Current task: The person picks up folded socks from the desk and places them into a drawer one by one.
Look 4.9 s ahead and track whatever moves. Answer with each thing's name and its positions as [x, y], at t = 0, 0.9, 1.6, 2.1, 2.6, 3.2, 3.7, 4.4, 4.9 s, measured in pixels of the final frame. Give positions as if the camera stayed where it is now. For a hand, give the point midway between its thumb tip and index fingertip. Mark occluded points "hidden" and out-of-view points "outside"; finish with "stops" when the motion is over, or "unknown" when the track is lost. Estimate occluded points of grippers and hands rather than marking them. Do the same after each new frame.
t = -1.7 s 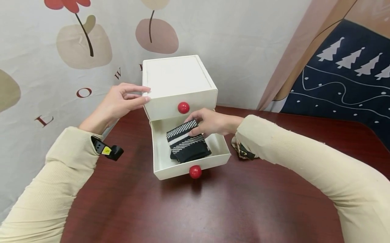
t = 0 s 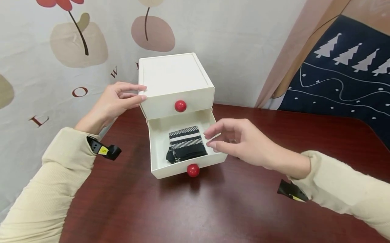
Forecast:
white drawer with red knob: [186, 146] [186, 146] [187, 145] [184, 139] [182, 130] [180, 123] stops
right hand: [203, 143] [193, 176] [189, 172] [185, 157] [180, 137] [178, 125] [180, 125] [180, 139] [179, 139]

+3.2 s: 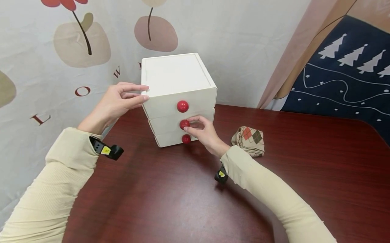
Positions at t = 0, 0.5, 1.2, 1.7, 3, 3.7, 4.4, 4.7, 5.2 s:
white drawer with red knob: [182, 138] [182, 138] [182, 138] [182, 138] [188, 155] stops
right hand: [180, 125] [182, 125] [181, 139] [181, 139] [188, 175] [191, 180] [221, 169] [240, 147] [250, 128]

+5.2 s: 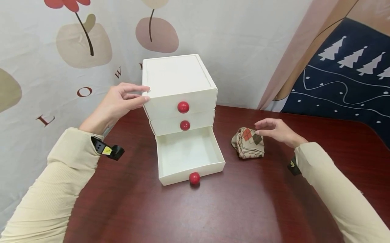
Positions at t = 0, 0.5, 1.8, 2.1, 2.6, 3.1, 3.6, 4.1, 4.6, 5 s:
beige argyle folded socks: [249, 143] [248, 143] [248, 144] [249, 144] [250, 145] [250, 142] [241, 136] [218, 137] [200, 144] [192, 148]
right hand: [250, 129] [247, 133] [245, 136] [246, 137] [248, 137] [249, 133] [238, 125] [212, 126] [193, 133] [185, 139]

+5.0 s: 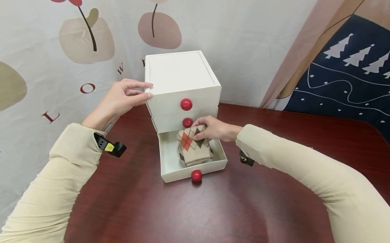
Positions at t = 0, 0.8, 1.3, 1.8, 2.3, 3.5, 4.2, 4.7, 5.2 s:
right hand: [187, 136] [186, 140] [186, 135] [190, 130] [192, 130] [198, 181] [193, 180] [192, 176] [189, 161]

